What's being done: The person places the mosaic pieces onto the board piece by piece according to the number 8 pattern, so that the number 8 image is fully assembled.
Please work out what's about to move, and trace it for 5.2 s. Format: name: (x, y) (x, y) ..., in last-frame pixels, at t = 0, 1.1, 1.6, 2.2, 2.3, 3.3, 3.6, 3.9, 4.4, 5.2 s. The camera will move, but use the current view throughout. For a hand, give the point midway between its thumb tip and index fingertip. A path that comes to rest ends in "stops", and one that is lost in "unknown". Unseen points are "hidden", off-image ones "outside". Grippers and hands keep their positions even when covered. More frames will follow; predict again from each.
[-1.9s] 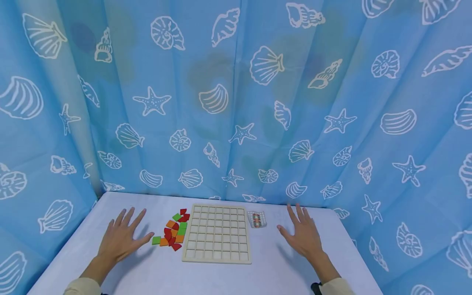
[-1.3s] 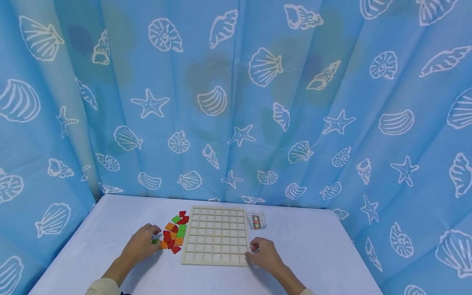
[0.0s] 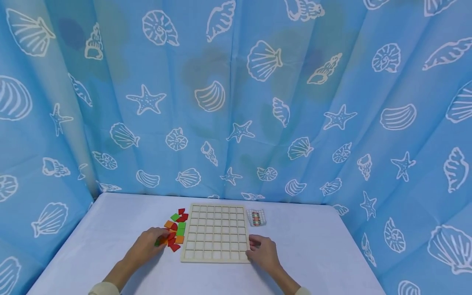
left hand: (175, 238) (174, 238) (174, 237) (173, 237) (174, 237) (224, 211) (225, 212) (225, 211) (218, 207) (188, 214)

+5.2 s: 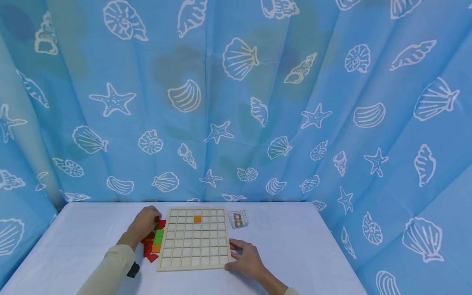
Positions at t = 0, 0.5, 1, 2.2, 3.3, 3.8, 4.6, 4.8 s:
red quarter-circle tile: (157, 219) (154, 217) hidden (169, 214) (190, 218) stops
left hand: (166, 220) (160, 214) (161, 216) (180, 211) (199, 214) (198, 214) (161, 221) (157, 221)

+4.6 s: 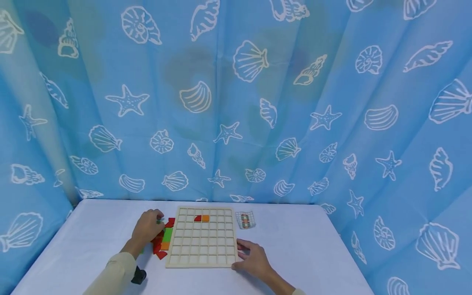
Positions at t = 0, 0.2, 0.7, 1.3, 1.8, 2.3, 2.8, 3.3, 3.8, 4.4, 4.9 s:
green square tile: (159, 221) (156, 221) (155, 223) (166, 222) (190, 223) (196, 224) stops
left hand: (171, 219) (166, 220) (166, 220) (176, 218) (200, 220) (206, 220) (205, 221) (205, 221) (185, 214) (179, 216) (178, 215)

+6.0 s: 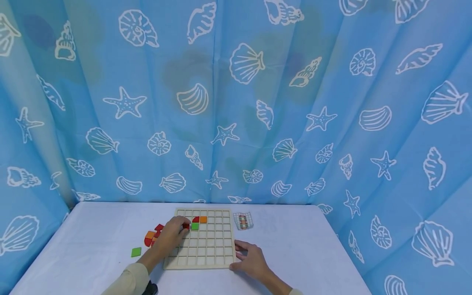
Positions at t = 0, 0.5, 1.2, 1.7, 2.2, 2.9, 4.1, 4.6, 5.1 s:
red quarter-circle tile: (186, 225) (194, 232) stops
orange square tile: (150, 234) (150, 234) (150, 234) (150, 234) (149, 233) (149, 231) (188, 233) (203, 232) (202, 232)
left hand: (196, 224) (203, 230) (202, 228) (179, 224) (162, 230) (162, 229) (198, 227) (212, 227) (212, 225)

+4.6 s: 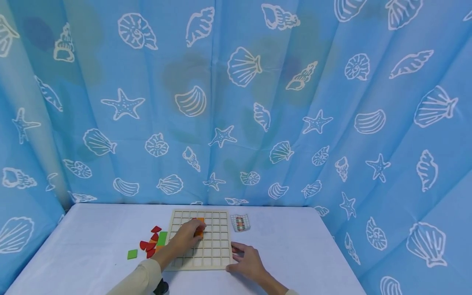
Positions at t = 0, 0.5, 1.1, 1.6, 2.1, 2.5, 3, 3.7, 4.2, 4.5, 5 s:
red quarter-circle tile: (156, 229) (156, 229) (156, 229) (158, 229) (159, 228) (158, 226) (157, 226) (179, 228) (201, 232) (206, 234) (209, 234)
left hand: (209, 229) (209, 227) (204, 223) (174, 221) (167, 225) (168, 225) (168, 225) (189, 225) (210, 228) (214, 230) (216, 230)

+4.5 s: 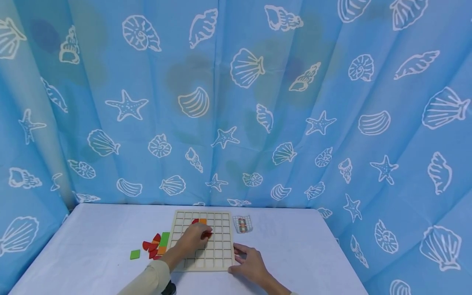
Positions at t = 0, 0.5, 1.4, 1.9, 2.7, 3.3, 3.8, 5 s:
green square tile: (165, 235) (165, 235) (165, 234) (165, 233) (161, 230) (178, 224) (202, 225) (211, 228)
left hand: (216, 231) (218, 231) (193, 231) (177, 231) (172, 228) (189, 222) (210, 223) (218, 223)

